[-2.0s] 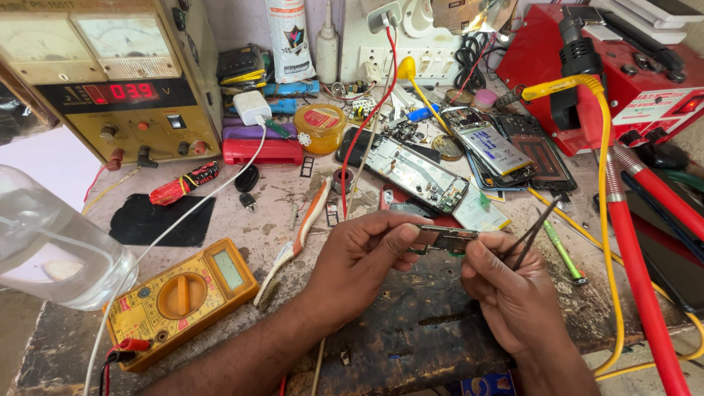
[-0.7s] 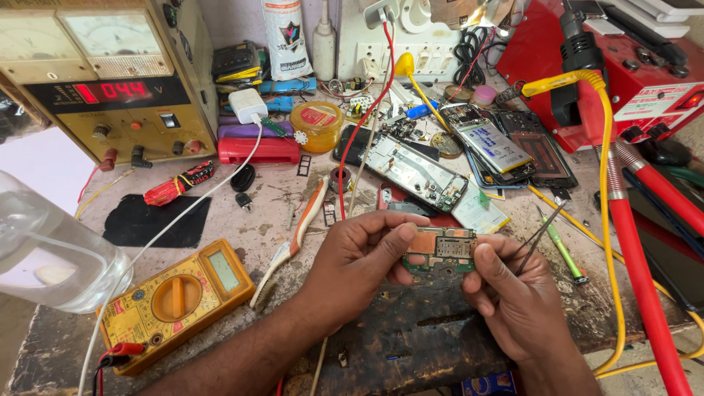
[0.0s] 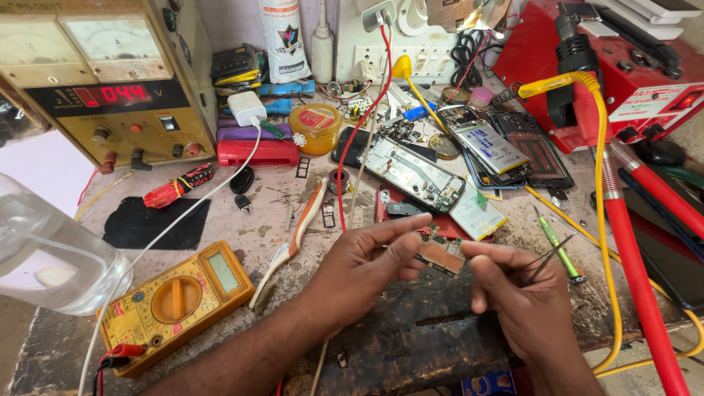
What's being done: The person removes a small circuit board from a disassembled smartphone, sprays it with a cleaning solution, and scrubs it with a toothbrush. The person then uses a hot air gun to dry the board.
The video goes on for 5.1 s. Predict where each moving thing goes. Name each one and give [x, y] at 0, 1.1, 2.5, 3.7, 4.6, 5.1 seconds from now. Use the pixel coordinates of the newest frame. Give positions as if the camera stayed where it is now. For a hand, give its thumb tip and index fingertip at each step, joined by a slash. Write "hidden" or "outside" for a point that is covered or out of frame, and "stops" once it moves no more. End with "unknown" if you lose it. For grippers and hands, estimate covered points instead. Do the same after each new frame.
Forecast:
small green circuit board with copper shield: [441, 252] [416, 241] [426, 254] [434, 253] stops
black metal tweezers: [544, 259] [493, 260] hidden hidden hidden hidden
left hand: [416, 241]/[430, 217] [406, 247]/[404, 225] [414, 265]/[425, 231] [409, 240]/[422, 210] [405, 235]/[423, 219] [417, 265]/[431, 220]
right hand: [473, 262]/[465, 247] [491, 270]/[505, 255] [437, 285]/[451, 235] [449, 282]/[461, 229] [438, 288]/[454, 237] [429, 295]/[458, 254]

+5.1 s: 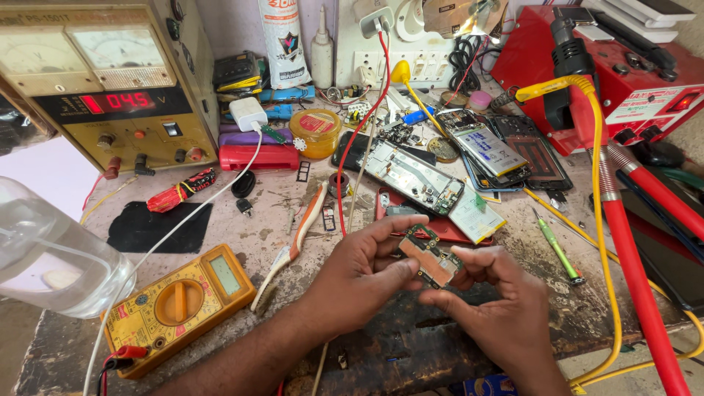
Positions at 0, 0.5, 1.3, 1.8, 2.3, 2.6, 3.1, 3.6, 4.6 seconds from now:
small green circuit board with copper shield: [430, 256] [428, 251] [424, 255] [426, 262] [425, 263] [424, 262] [409, 234] [333, 188] [356, 189]
clear spray bottle with black nozzle: [51, 254] [51, 254] [51, 254] [51, 254] [51, 254] [51, 254] [51, 254] [51, 254] [500, 213]
clear plastic bottle cap: hidden hidden hidden hidden hidden hidden hidden outside [582, 91]
left hand: [415, 265]/[428, 220] [415, 260]/[420, 220] [404, 275]/[426, 213] [404, 247]/[437, 223] [405, 247]/[436, 222] [407, 247]/[431, 218] [401, 239]/[397, 233] [345, 168]/[341, 168] [355, 197]/[351, 165]
right hand: [427, 295]/[456, 254] [441, 289]/[455, 254] [430, 289]/[431, 287] [418, 300]/[448, 292] [418, 301]/[449, 294] [422, 300]/[447, 292] [446, 244]/[459, 229] outside [503, 216]/[629, 81]

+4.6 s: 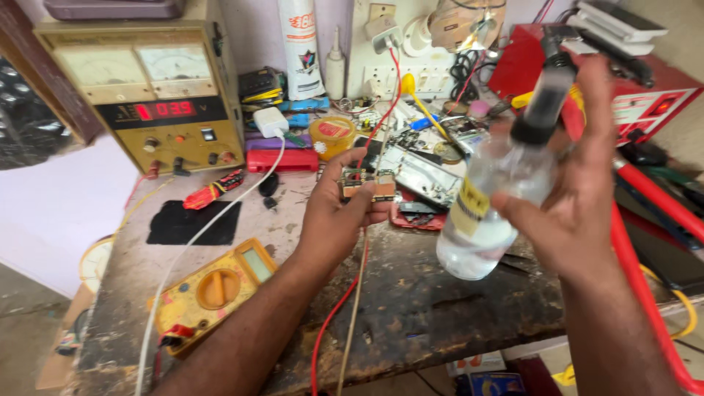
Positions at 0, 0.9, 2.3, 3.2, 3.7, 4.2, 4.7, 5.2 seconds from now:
small green circuit board with copper shield: [368, 185] hidden [403, 152] [439, 127] [406, 104] [399, 101] [398, 105] [409, 97]
clear spray bottle with black nozzle: [495, 198] [480, 234] [466, 236] [491, 232] [460, 216] [454, 218] [449, 210] [448, 213]
clear plastic bottle cap: [551, 92] [549, 142] hidden hidden hidden hidden hidden hidden
left hand: [368, 191]/[364, 164] [512, 284]/[477, 172] [410, 158]/[411, 146] [416, 65]/[469, 98] [380, 50]/[442, 70] [392, 64]/[435, 67] [395, 72]/[423, 69] [411, 72]/[400, 55]
right hand: [497, 195]/[587, 86] [569, 143]/[565, 128] [474, 215]/[519, 133] [483, 222]/[557, 132] [428, 186]/[496, 98] [426, 170]/[488, 91] [422, 164]/[494, 85] [438, 183]/[504, 86]

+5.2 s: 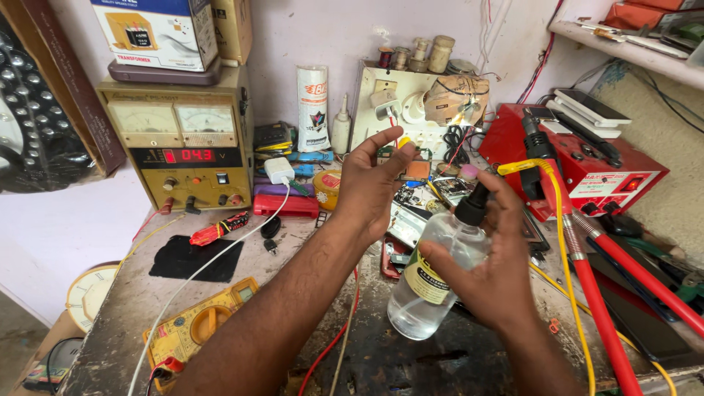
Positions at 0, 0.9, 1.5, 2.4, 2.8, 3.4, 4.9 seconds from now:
small green circuit board with copper shield: [407, 168] [410, 165] [414, 165] [411, 161] [401, 171] [406, 221] [333, 200]
clear spray bottle with black nozzle: [437, 272] [428, 268] [417, 268] [433, 274] [576, 276] [621, 295] [604, 287]
left hand: [409, 150]/[402, 135] [400, 156]/[419, 141] [393, 152]/[420, 141] [412, 157]/[409, 144] [427, 153]/[405, 159] [402, 200]/[423, 196] [311, 172]/[356, 176]
right hand: [427, 244]/[482, 171] [416, 219]/[478, 165] [393, 224]/[446, 164] [413, 231]/[479, 172] [559, 231]/[652, 187] [617, 251]/outside [328, 297]/[316, 291]

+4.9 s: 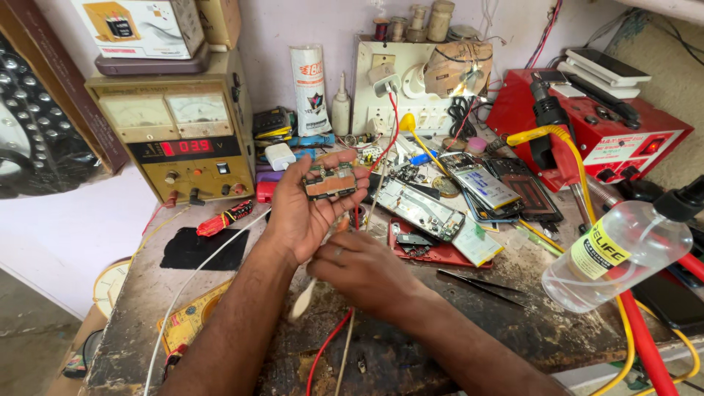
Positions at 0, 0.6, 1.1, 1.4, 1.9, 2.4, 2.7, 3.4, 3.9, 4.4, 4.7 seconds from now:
small green circuit board with copper shield: [330, 179] [412, 191] [421, 207] [421, 210] [421, 207] [422, 212] [423, 211] [414, 203] [413, 202] [413, 209] [415, 211]
white and orange toothbrush: [319, 270] [467, 213] [466, 220] [462, 228] [476, 238] [440, 250] [444, 246] [429, 271] [446, 262] [463, 240] [460, 224]
left hand: [305, 151]/[352, 153] [389, 168]/[435, 154] [368, 158]/[445, 172] [366, 162]/[454, 171] [366, 163]/[447, 168] [358, 165]/[453, 169] [362, 165]/[455, 166] [357, 161]/[421, 171] [359, 163]/[419, 170] [373, 164]/[445, 159] [374, 165]/[442, 162]
right hand: [331, 278]/[318, 272] [456, 226]/[461, 199] [456, 242]/[449, 233] [449, 252]/[441, 236] [456, 257]/[449, 235] [445, 257]/[440, 242] [446, 253]/[443, 241] [439, 268]/[438, 260] [443, 265]/[445, 254] [463, 249]/[467, 237] [459, 241]/[462, 217]

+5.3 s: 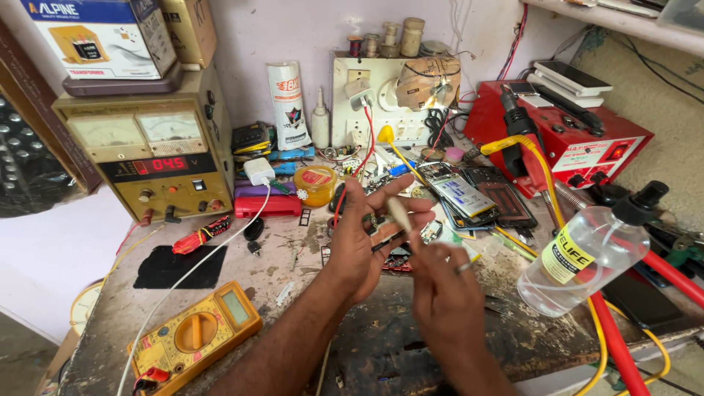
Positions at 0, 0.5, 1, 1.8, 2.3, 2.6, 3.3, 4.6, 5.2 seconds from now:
white and orange toothbrush: [420, 247] [411, 254] [397, 285] [412, 305] [392, 295] [418, 273] [410, 276] [415, 284] [442, 262]
left hand: [342, 182]/[409, 180] [322, 181]/[409, 176] [307, 179]/[413, 174] [289, 186]/[412, 171] [288, 184]/[404, 170] [282, 185]/[395, 167] [307, 186]/[409, 162] [302, 182]/[407, 164] [303, 184]/[406, 170]
right hand: [414, 261]/[414, 238] [410, 266]/[408, 247] [392, 295]/[390, 271] [404, 313]/[400, 289] [391, 308]/[389, 285] [412, 280]/[413, 275] [410, 277]/[412, 262] [413, 284]/[410, 273] [424, 279]/[423, 268]

